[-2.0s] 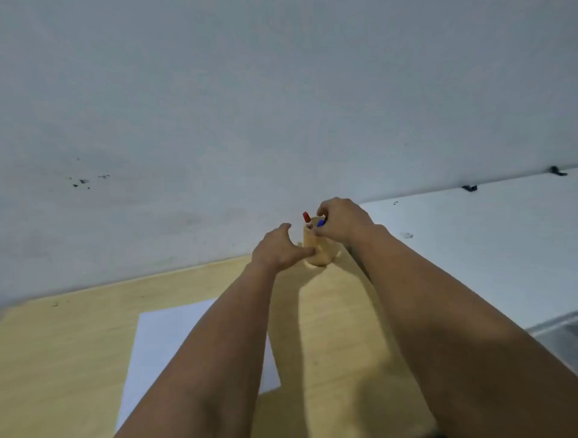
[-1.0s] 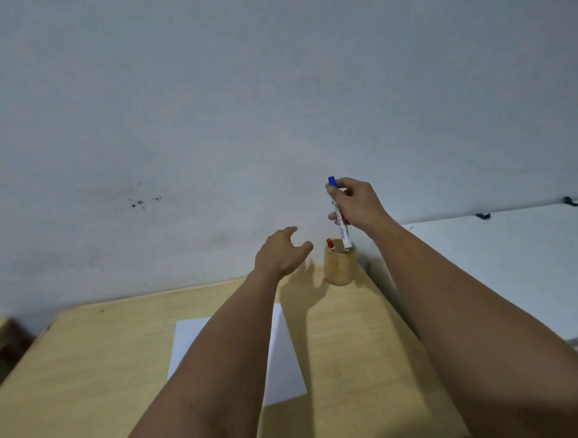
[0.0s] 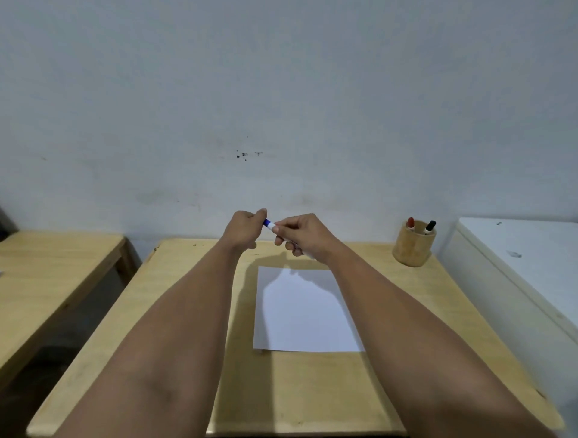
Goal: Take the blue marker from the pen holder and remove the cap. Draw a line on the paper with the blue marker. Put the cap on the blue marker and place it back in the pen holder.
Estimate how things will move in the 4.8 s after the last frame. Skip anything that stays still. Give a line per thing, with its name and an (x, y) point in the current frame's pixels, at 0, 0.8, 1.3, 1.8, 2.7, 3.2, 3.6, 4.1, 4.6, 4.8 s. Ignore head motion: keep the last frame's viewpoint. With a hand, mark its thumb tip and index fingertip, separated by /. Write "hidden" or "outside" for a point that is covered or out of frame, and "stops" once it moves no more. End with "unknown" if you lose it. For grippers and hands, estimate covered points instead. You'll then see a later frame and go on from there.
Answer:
blue marker: (289, 237) (325, 222) (304, 251) (282, 264) (279, 264) (275, 263) (282, 259) (283, 240) (290, 239) (296, 239)
blue marker cap: (266, 222) (243, 259) (242, 261) (242, 261) (242, 261) (242, 261) (242, 261) (237, 252) (262, 223) (272, 223)
left hand: (263, 212)/(257, 228) (255, 255)/(237, 270) (266, 316)/(257, 278) (265, 320)/(255, 279) (263, 340)/(247, 281) (262, 340)/(246, 281) (238, 268)/(237, 256) (239, 255)/(240, 255) (257, 216)/(260, 217) (267, 215)/(270, 215)
right hand: (276, 228)/(272, 232) (310, 227)/(309, 216) (290, 250)/(282, 255) (265, 258)/(267, 269) (261, 262)/(264, 274) (259, 266)/(261, 276) (260, 256)/(267, 267) (270, 243)/(270, 236) (285, 243)/(287, 233) (291, 242)/(290, 234)

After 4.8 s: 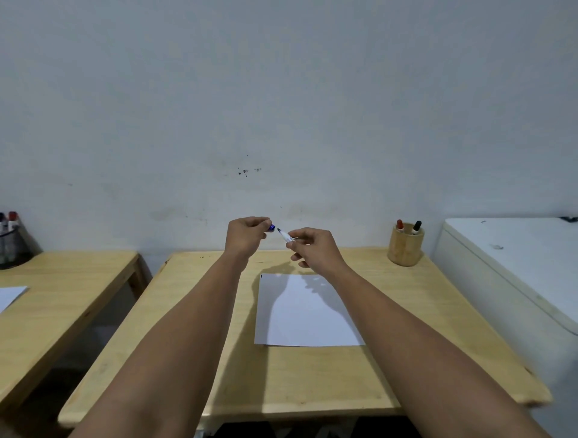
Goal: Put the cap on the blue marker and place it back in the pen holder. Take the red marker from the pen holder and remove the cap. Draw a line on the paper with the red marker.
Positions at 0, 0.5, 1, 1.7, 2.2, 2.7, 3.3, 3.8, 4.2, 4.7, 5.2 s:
blue marker: (294, 241) (306, 239) (367, 206) (409, 224) (407, 228) stops
blue marker cap: (271, 228) (293, 228) (356, 194) (412, 213) (409, 220) (407, 227) stops
red marker: (400, 230) (400, 230) (400, 230) (400, 230) (405, 224) (404, 201) (287, 255) (257, 252) (296, 242) (313, 236) (284, 256)
red marker cap: (399, 224) (399, 224) (399, 224) (399, 224) (406, 211) (397, 171) (262, 238) (239, 245) (240, 255) (242, 269) (242, 271)
left hand: (267, 221)/(270, 221) (290, 222)/(292, 223) (341, 218)/(337, 202) (420, 248)/(401, 228) (418, 252)/(398, 230) (363, 210)/(362, 215) (262, 217)/(262, 247) (233, 233)/(227, 253) (248, 261)/(235, 275) (250, 269)/(238, 274) (269, 321)/(253, 281)
right hand: (289, 244)/(288, 236) (306, 243)/(303, 236) (360, 207)/(358, 201) (407, 219)/(405, 208) (404, 211)/(407, 215) (401, 176)/(398, 180) (270, 243)/(270, 251) (258, 253)/(260, 258) (299, 237)/(290, 229) (302, 227)/(295, 234) (264, 249)/(269, 264)

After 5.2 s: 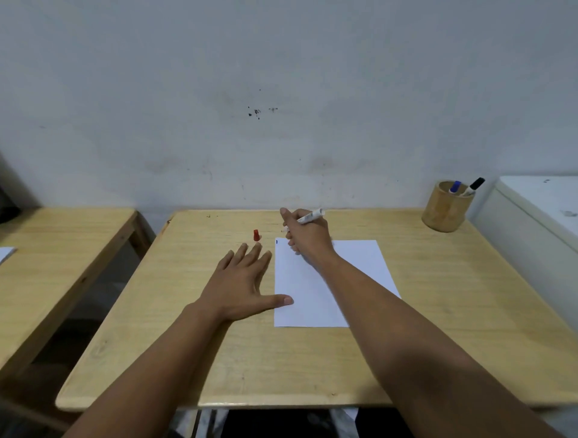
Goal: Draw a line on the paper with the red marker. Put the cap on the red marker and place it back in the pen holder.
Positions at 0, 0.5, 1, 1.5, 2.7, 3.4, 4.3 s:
red marker: (305, 219) (301, 229) (298, 229) (303, 223) (329, 215) (452, 153) (464, 183)
red marker cap: (256, 235) (256, 235) (256, 235) (256, 235) (311, 198) (448, 130) (472, 174)
left hand: (290, 295)/(269, 247) (289, 297)/(264, 248) (289, 297)/(265, 247) (257, 237)/(250, 220) (306, 186)/(311, 195) (408, 155)/(407, 136) (460, 215)/(445, 189)
right hand: (282, 210)/(287, 228) (289, 233)/(294, 244) (283, 233)/(287, 245) (280, 216)/(292, 230) (325, 218)/(321, 207) (440, 147)/(436, 143) (465, 184)/(465, 188)

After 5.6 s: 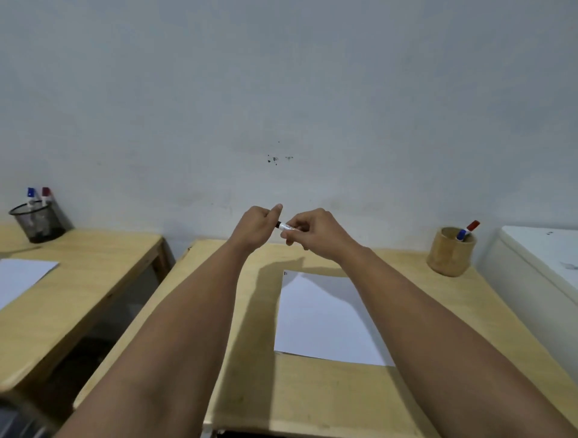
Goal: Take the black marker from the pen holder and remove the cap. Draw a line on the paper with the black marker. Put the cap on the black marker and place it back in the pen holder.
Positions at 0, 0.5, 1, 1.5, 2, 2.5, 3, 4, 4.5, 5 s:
black marker: (294, 229) (302, 240) (338, 222) (341, 234) (313, 250) (307, 263) (305, 263) (329, 248) (337, 246) (369, 245)
black marker cap: (277, 224) (286, 235) (250, 242) (258, 262) (258, 265) (258, 265) (258, 265) (272, 253) (315, 230) (356, 233)
left hand: (279, 205)/(267, 230) (284, 220)/(280, 240) (253, 225)/(243, 247) (272, 258)/(251, 260) (285, 323)/(273, 270) (283, 329)/(270, 278) (282, 329)/(270, 279) (272, 250)/(274, 252) (312, 220)/(315, 226) (357, 222)/(359, 233)
right hand: (286, 233)/(287, 237) (295, 241)/(300, 249) (342, 224)/(334, 216) (323, 223)/(320, 231) (301, 246)/(294, 254) (295, 260)/(299, 275) (293, 265)/(296, 277) (333, 237)/(321, 232) (337, 252)/(334, 243) (365, 248)/(363, 238)

